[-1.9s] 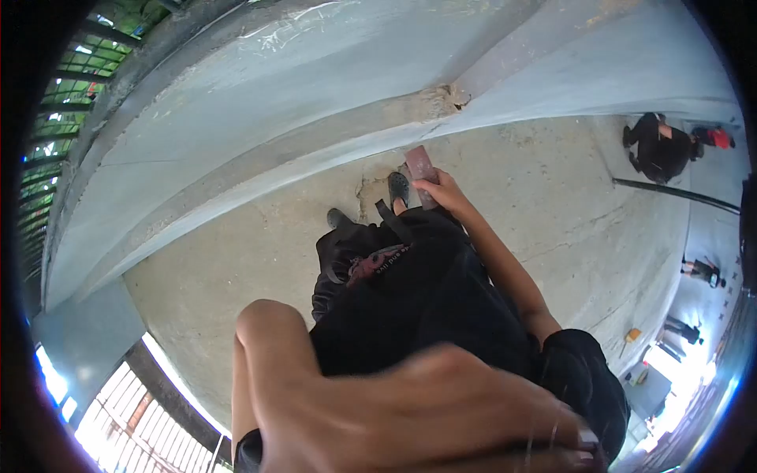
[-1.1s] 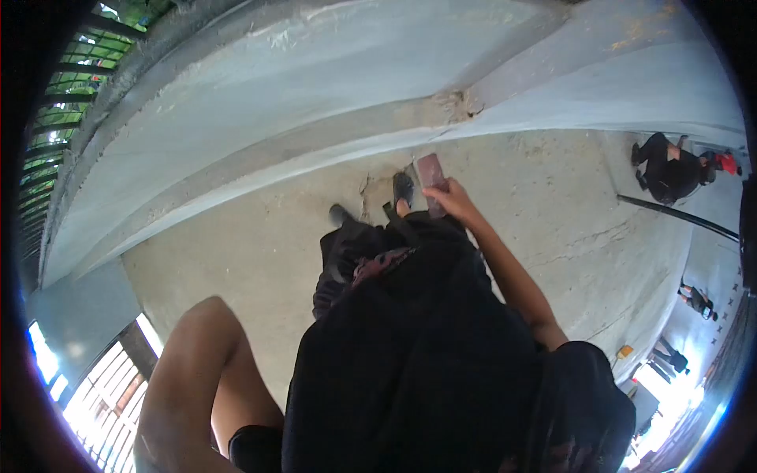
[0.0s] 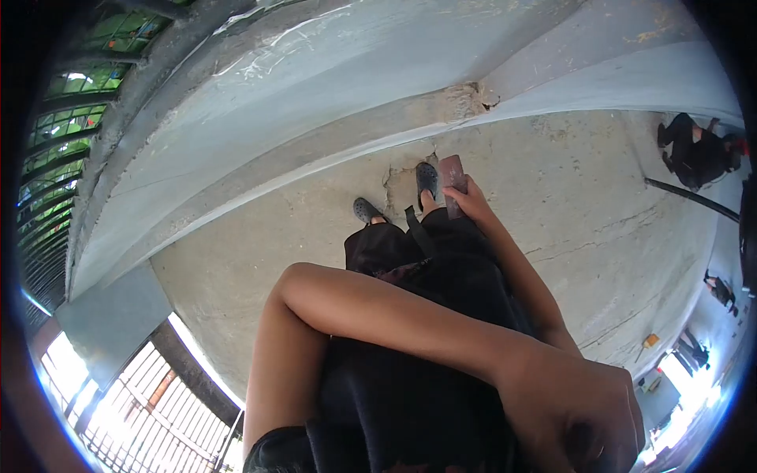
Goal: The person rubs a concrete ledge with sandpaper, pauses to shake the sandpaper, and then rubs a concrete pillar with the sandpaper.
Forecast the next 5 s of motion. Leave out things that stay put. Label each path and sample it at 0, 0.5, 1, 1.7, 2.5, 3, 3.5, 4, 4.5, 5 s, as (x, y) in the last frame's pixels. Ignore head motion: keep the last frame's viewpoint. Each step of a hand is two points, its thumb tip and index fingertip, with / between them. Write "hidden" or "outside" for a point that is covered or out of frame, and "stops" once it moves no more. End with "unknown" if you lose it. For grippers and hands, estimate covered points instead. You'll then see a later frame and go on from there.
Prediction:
folded brown sandpaper: (453, 181) (452, 183) (454, 176) (430, 188) (456, 119) (460, 116) (470, 113) (461, 120) (457, 111) (469, 113)
right hand: (444, 189)/(453, 182) (442, 190)/(445, 187) (444, 187)/(450, 181) (427, 187)/(425, 181) (445, 128)/(456, 120) (447, 122)/(459, 115) (452, 118)/(462, 112) (453, 120)/(457, 117) (443, 119)/(453, 111) (457, 117)/(463, 111)

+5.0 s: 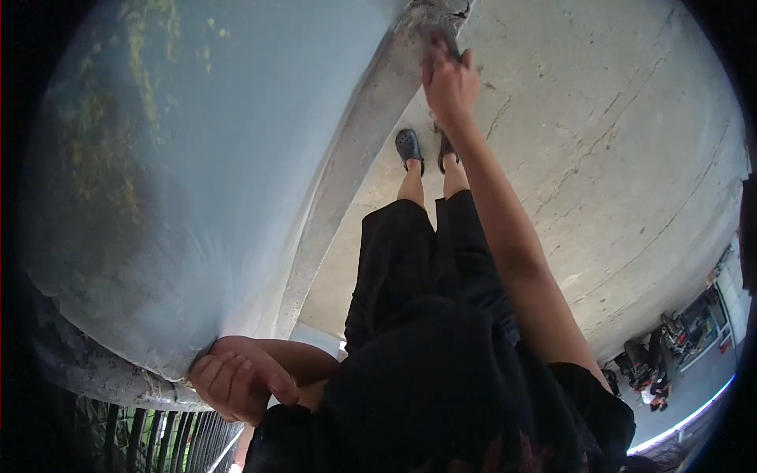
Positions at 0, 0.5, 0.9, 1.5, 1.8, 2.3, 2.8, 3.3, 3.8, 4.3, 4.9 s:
folded brown sandpaper: (440, 43) (433, 71) (432, 39) (415, 36) (408, 43) (429, 64) (402, 54) (426, 53) (427, 72) (411, 45) (405, 54)
left hand: (268, 387)/(238, 364) (266, 392)/(239, 363) (263, 393)/(241, 360) (267, 398)/(244, 359) (262, 396)/(240, 361) (252, 392)/(233, 358) (250, 391)/(229, 359) (248, 391)/(227, 355) (253, 401)/(234, 367) (260, 400)/(242, 368) (260, 402)/(241, 372)
right hand: (432, 60)/(432, 46) (425, 84)/(429, 69) (420, 61)/(426, 48) (423, 66)/(419, 47) (418, 61)/(404, 41) (435, 83)/(423, 59) (422, 79)/(406, 55) (428, 75)/(422, 55) (416, 85)/(420, 70) (413, 69)/(411, 52) (421, 86)/(405, 66)

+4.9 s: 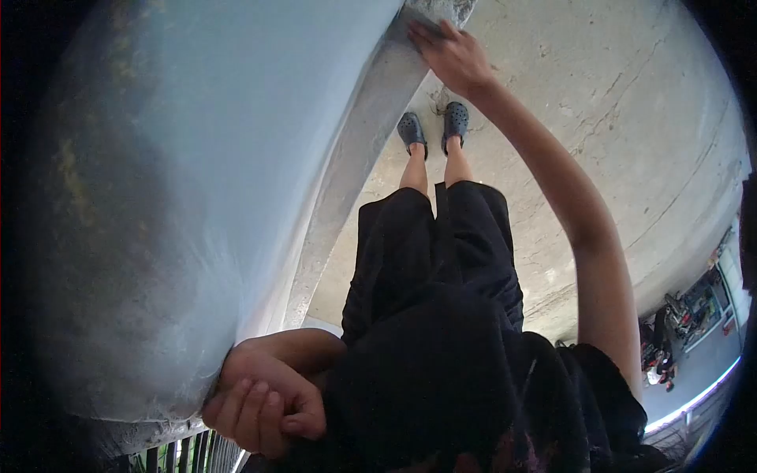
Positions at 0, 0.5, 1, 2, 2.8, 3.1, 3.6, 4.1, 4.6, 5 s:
folded brown sandpaper: (418, 26) (433, 48) (406, 33) (394, 72) (442, 45) (440, 53) (523, 122) (513, 124) (533, 121) (490, 75)
left hand: (289, 431)/(262, 397) (283, 431)/(254, 392) (283, 429)/(254, 394) (289, 434)/(259, 396) (291, 428)/(263, 390) (293, 428)/(266, 394) (291, 425)/(265, 393) (299, 410)/(278, 383) (273, 410)/(238, 361) (240, 413)/(226, 385)
right hand: (435, 59)/(418, 38) (446, 65)/(426, 44) (426, 60)/(408, 39) (411, 94)/(400, 69) (442, 67)/(437, 46) (433, 70)/(437, 56) (516, 121)/(518, 136) (526, 119)/(515, 122) (540, 115)/(532, 113) (492, 67)/(486, 73)

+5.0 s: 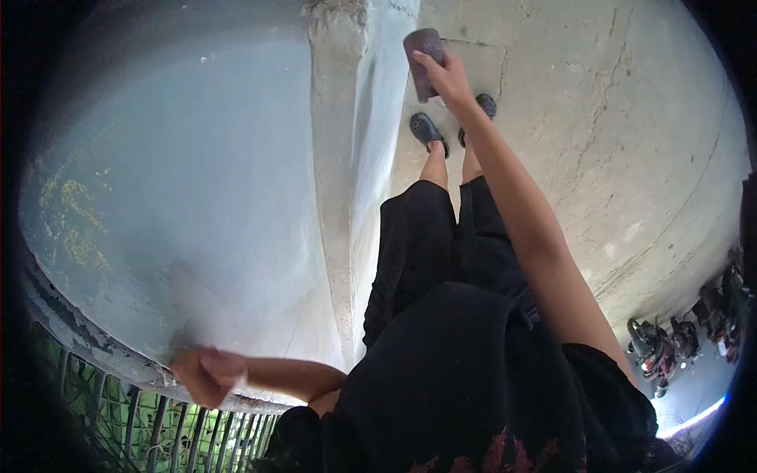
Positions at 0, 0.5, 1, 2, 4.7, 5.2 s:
folded brown sandpaper: (425, 61) (378, 36) (372, 50) (375, 55) (377, 38) (378, 52)
left hand: (195, 365)/(201, 354) (222, 374)/(222, 366) (230, 372)/(225, 365) (227, 381)/(217, 367) unknown
right hand: (419, 53)/(423, 60) (370, 38)/(369, 56) (362, 48)/(367, 62) (367, 55)/(372, 66) (365, 44)/(368, 62) (370, 47)/(371, 69)

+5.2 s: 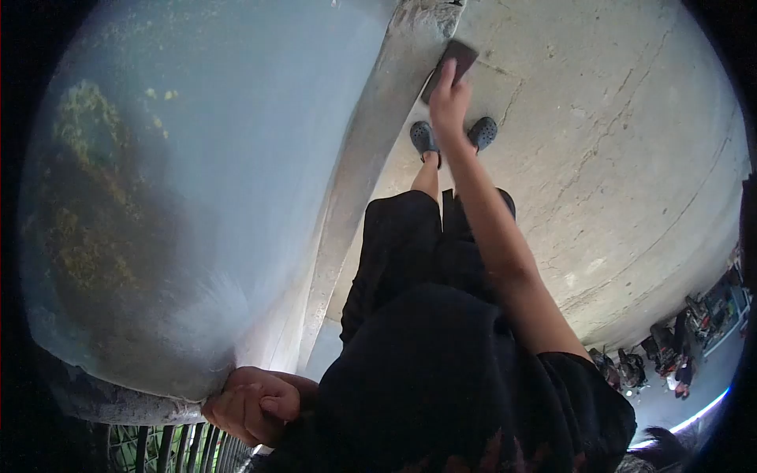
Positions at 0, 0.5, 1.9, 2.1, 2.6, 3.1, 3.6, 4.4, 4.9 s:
folded brown sandpaper: (452, 67) (459, 50) (458, 54) (465, 37) (455, 59) (464, 36) (460, 46) (527, 139) (616, 125)
right hand: (449, 61)/(436, 80) (447, 52)/(439, 74) (445, 58)/(440, 73) (451, 44)/(445, 60) (453, 62)/(451, 61) (449, 40)/(445, 56) (450, 44)/(442, 61) (543, 134)/(525, 137) (640, 126)/(627, 115)

